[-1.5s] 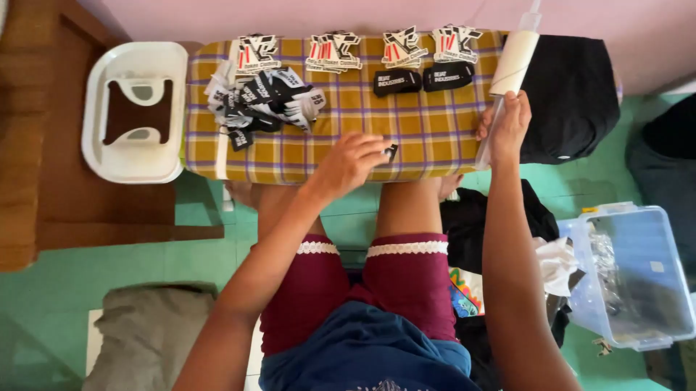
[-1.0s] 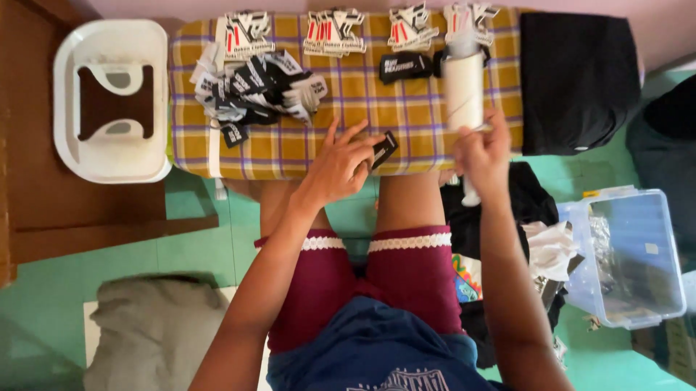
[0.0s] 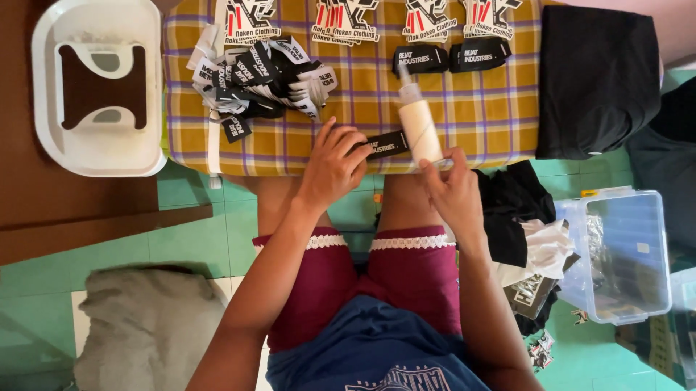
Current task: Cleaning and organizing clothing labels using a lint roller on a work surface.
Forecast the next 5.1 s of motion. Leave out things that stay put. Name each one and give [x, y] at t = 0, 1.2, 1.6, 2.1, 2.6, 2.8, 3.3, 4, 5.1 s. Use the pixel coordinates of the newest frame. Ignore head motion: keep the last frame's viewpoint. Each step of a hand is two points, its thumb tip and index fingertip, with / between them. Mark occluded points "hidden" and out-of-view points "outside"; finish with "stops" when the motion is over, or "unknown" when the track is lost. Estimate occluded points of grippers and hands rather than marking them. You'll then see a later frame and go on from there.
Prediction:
lint roller: [421, 139] [435, 150] [412, 137] [433, 120] [409, 136] [406, 134] [434, 120] [431, 113] [590, 28]
single black clothing label: [383, 146] [388, 139] [393, 144] [398, 140] [393, 143] [393, 143] [392, 139] [390, 140] [395, 145]
left hand: [363, 151]/[368, 153] [400, 178]/[394, 144] [396, 186]/[403, 152] [395, 193]/[401, 157] [392, 197]/[401, 155] [394, 198]/[402, 155] [403, 199]/[401, 155] [382, 169]/[398, 159] [396, 133]/[408, 110]
right hand: [422, 164]/[436, 163] [441, 172]/[439, 177] [415, 166]/[432, 155] [435, 147]/[447, 135] [413, 164]/[432, 144] [410, 160]/[428, 143] [440, 148]/[450, 133] [436, 139]/[450, 130] [574, 56]/[569, 57]

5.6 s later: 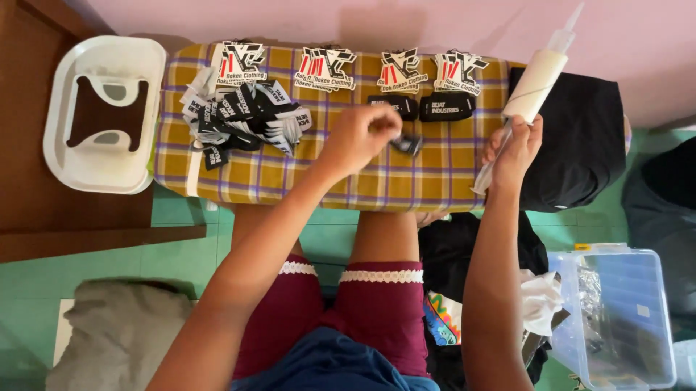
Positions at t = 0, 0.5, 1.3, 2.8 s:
lint roller: [532, 93] [516, 105] [500, 115] [500, 115]
stack of black clothing labels: [394, 106] [394, 107] [378, 139] [356, 163]
left hand: [397, 136]/[399, 136] [387, 110]/[377, 92] [375, 148]/[372, 133] [344, 161]/[349, 149]
right hand: [520, 114]/[516, 118] [499, 124]/[524, 131] [428, 159]/[457, 114] [362, 162]/[355, 146]

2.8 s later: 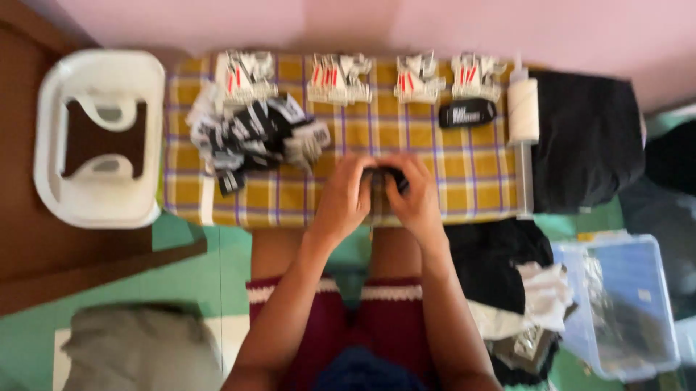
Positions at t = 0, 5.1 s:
stack of black clothing labels: [384, 177] [375, 130]
right hand: [389, 175]/[383, 159] [383, 133]/[380, 115]

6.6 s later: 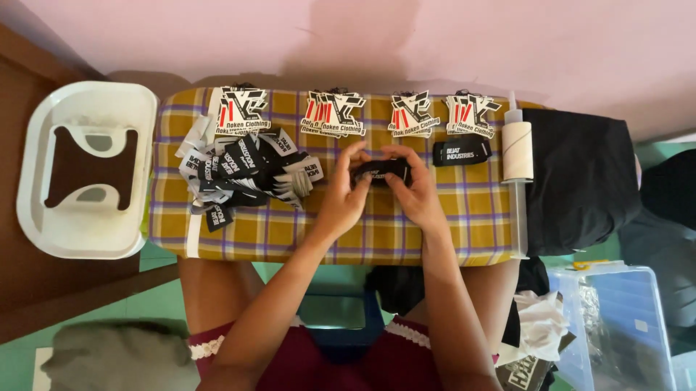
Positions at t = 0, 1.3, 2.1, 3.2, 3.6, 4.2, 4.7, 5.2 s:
stack of black clothing labels: [381, 171] [359, 183] [365, 198] [369, 194] stops
left hand: [366, 179]/[369, 145] [364, 177]/[367, 169] [371, 175]/[381, 182] stops
right hand: [385, 177]/[381, 151] [366, 193]/[382, 184] [377, 177]/[376, 161] [381, 175]/[391, 162] [378, 180]/[387, 168] [385, 173]/[389, 167] [405, 163]/[405, 163] [390, 176]/[400, 166]

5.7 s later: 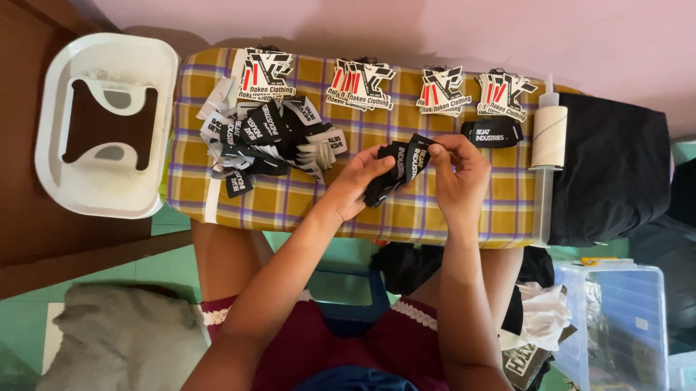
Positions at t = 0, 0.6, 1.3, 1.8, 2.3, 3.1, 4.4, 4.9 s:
left hand: [400, 159]/[400, 157] [400, 160]/[396, 156] [400, 162]/[391, 153] [391, 145]/[392, 143] [392, 148]/[394, 150] [398, 145]/[400, 144] [393, 140]/[398, 150] [406, 156]/[405, 150]
right hand: [435, 143]/[432, 145] [430, 147]/[431, 145] [410, 159]/[412, 156] [404, 147]/[415, 141] [397, 158]/[403, 150] [401, 154]/[413, 146] [396, 153]/[403, 149] [396, 152]/[404, 139]

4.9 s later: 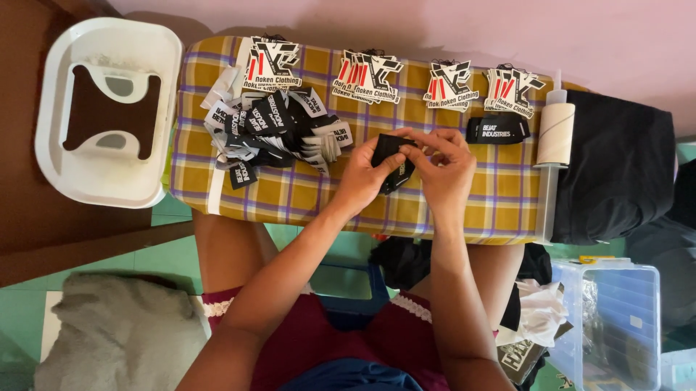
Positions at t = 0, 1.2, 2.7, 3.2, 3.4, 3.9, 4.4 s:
stack of black clothing labels: [394, 163] [396, 160] [385, 160] [399, 166] [399, 157] [405, 150] [407, 153]
left hand: [414, 150]/[412, 144] [389, 130]/[400, 136] [376, 127]/[390, 139] [417, 181]/[399, 107] [405, 171]/[414, 131] [400, 155]/[404, 137] [404, 155]/[403, 145]
right hand: [402, 147]/[411, 134] [418, 141]/[417, 133] [391, 143]/[396, 132] [397, 164]/[395, 147] [403, 157]/[407, 144] [417, 157]/[414, 132] [416, 154]/[410, 142]

